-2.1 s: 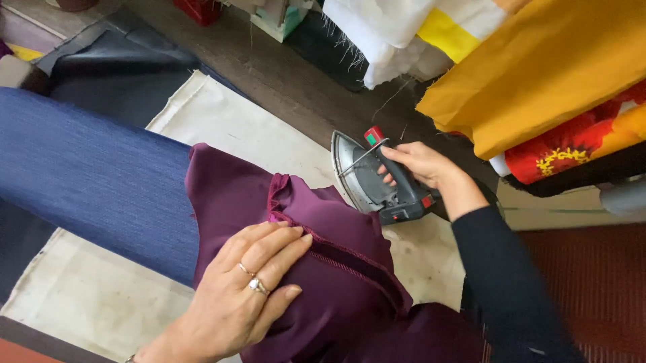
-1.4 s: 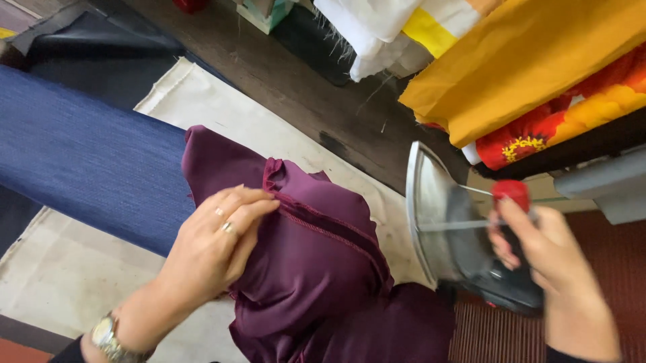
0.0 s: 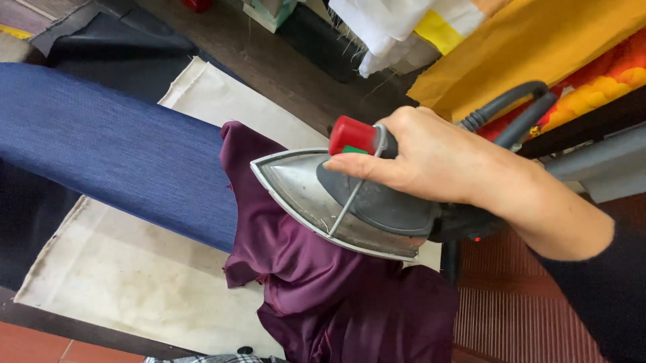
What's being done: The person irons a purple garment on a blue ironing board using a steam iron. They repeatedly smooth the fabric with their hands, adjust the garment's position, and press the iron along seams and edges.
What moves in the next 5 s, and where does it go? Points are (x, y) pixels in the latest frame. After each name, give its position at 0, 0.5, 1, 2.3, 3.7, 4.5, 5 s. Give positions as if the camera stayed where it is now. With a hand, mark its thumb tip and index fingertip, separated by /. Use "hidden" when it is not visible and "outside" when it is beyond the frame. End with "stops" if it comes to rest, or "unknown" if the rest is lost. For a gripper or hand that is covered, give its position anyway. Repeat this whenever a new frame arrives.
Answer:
steam iron with red knob: (373, 200) (421, 221) (475, 276) (426, 200) stops
purple garment: (323, 270) (323, 270) (323, 270) (323, 270) (346, 246) (345, 262) (348, 258)
long wooden pressing block: (35, 59) (35, 59) hidden (235, 120) (160, 138) stops
right hand: (327, 168)/(417, 159) (395, 180)/(448, 205) (481, 231)/(502, 264) (446, 210)/(435, 202) (414, 208)/(419, 232) (411, 214)/(402, 237) (419, 207)/(417, 233)

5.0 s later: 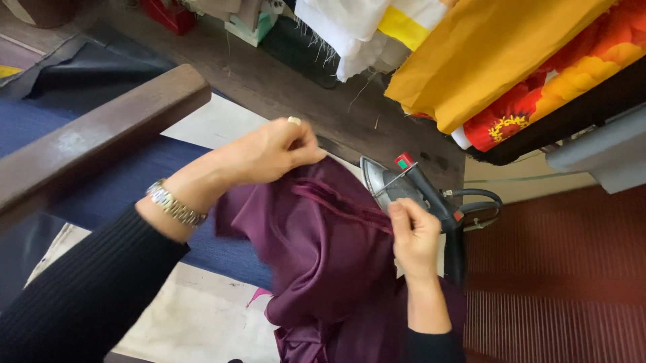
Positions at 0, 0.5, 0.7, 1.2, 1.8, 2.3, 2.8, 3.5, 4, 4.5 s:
steam iron with red knob: (406, 189) (406, 189) (406, 189) (406, 189) (406, 189) (406, 189) (406, 189) (408, 191) (438, 220) (451, 297)
purple garment: (328, 257) (341, 258) (337, 261) (347, 262) (342, 261) (335, 264) (345, 264) (370, 243) (337, 256) (319, 274)
left hand: (321, 155)/(312, 158) (337, 272)/(325, 245) (286, 276)/(310, 273) (332, 332)/(311, 308) (317, 237)/(321, 192) (293, 218)/(315, 184) (319, 239)/(343, 211) (350, 260)/(371, 220) (257, 207)/(275, 184) (290, 215)/(309, 189)
right hand: (394, 200)/(394, 227) (393, 206)/(408, 231) (387, 209)/(401, 232) (380, 216)/(400, 240) (383, 255)/(390, 214) (365, 264)/(365, 226) (377, 261)/(368, 233) (408, 165)/(411, 178) (445, 181)/(457, 213) (468, 277)/(479, 288)

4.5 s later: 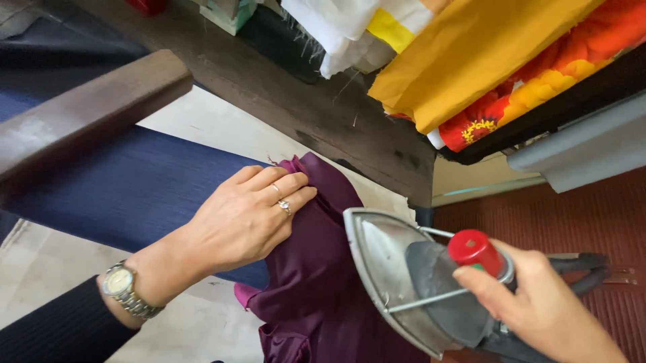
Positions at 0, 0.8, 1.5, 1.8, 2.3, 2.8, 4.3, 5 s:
steam iron with red knob: (444, 290) (382, 231) (417, 274) (459, 261) (413, 197) (399, 201) (436, 198) (436, 198)
purple garment: (318, 272) (322, 273) (322, 273) (322, 273) (322, 273) (322, 273) (329, 258) (329, 259)
long wooden pressing block: (66, 126) (66, 126) (58, 127) (134, 107) (318, 193) (151, 139) (97, 169) (97, 169)
left hand: (296, 216)/(314, 191) (248, 170)/(262, 143) (136, 127)/(100, 80) (184, 150)/(186, 63) (361, 249)/(400, 213) (237, 155)/(245, 88) (320, 284)/(285, 303) (338, 333)/(298, 325)
right hand: (460, 272)/(468, 281) (373, 187)/(414, 215) (425, 241)/(440, 259) (458, 219)/(483, 264) (404, 169)/(419, 192) (398, 185)/(407, 189) (370, 213)/(369, 214) (381, 211)/(370, 200)

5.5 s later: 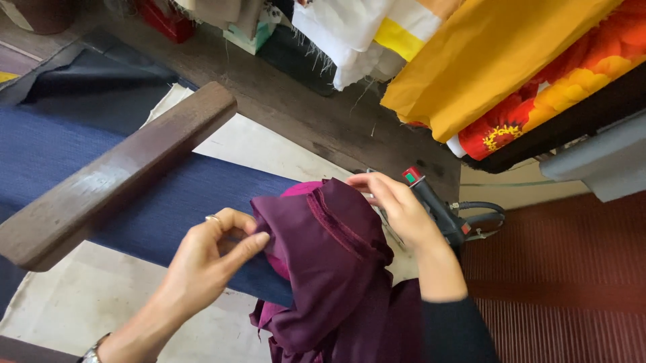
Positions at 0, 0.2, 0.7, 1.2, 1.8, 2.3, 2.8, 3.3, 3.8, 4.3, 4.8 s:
steam iron with red knob: (424, 207) (424, 207) (424, 207) (424, 207) (412, 207) (413, 213) (480, 249) (413, 250) (379, 231) (426, 263) (443, 235)
purple garment: (338, 272) (331, 269) (329, 272) (334, 271) (344, 262) (344, 276) (332, 285) (317, 295) (308, 283) (320, 290) (339, 277)
left hand: (266, 237)/(257, 239) (229, 216)/(227, 222) (233, 225)/(245, 210) (222, 253)/(244, 223) (333, 238)/(338, 210) (332, 247)/(336, 209) (324, 258)/(335, 215) (306, 226)/(304, 205) (232, 221)/(238, 218) (241, 219)/(246, 219) (246, 224)/(248, 220)
right hand: (372, 178)/(348, 184) (355, 192)/(342, 192) (379, 179)/(372, 162) (410, 186)/(392, 178) (414, 181)/(415, 193) (409, 190)/(421, 207) (510, 208)/(507, 235) (438, 216)/(467, 236) (380, 187)/(413, 213) (427, 229)/(447, 247) (436, 198)/(459, 228)

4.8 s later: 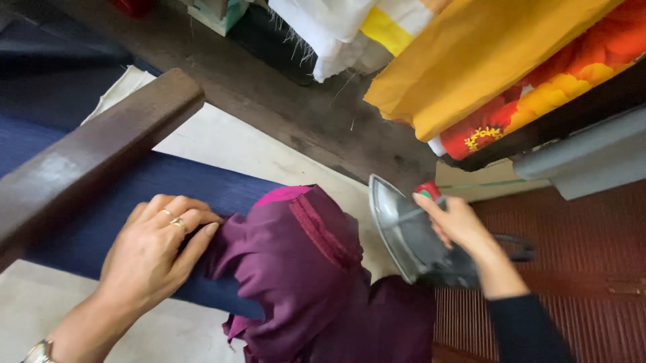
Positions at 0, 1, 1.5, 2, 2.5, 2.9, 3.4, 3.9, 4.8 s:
steam iron with red knob: (422, 234) (375, 183) stops
purple garment: (318, 282) (312, 298) (321, 318) (329, 337) (332, 350) outside (419, 358) (311, 285) (320, 276)
left hand: (215, 230)/(217, 225) (217, 234)/(212, 228) (113, 213)/(75, 136) (262, 313)/(250, 315) (274, 319)/(252, 302) outside (389, 140)/(351, 190) (260, 158)/(260, 155) (262, 170)/(277, 165)
right hand: (416, 197)/(438, 227) (350, 197)/(330, 202) (367, 232)/(345, 220) (372, 243)/(365, 234) (410, 266)/(402, 259) (439, 271)/(433, 264) (645, 132)/(645, 125) (385, 243)/(372, 236) (381, 300)/(386, 308)

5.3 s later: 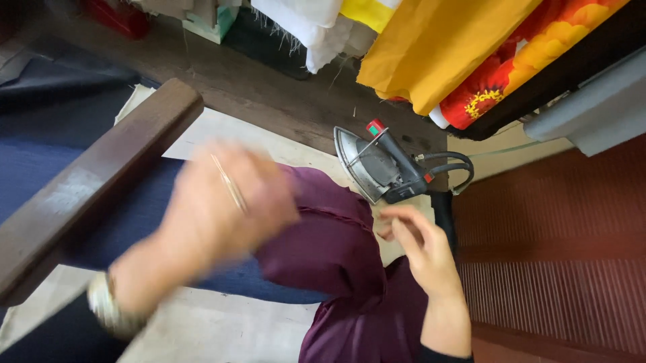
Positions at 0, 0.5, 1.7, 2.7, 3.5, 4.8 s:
purple garment: (333, 257) (334, 243) (352, 254) (355, 263) (337, 266) (329, 270)
left hand: (298, 195)/(286, 191) (308, 282)/(315, 275) (328, 251)/(337, 240) (342, 269)/(343, 264) (284, 282)/(298, 272) (251, 229)/(274, 216)
right hand: (395, 223)/(382, 216) (325, 170)/(318, 187) (370, 194)/(375, 199) (388, 266)/(385, 255) (369, 258)/(375, 260) (361, 225)/(360, 223)

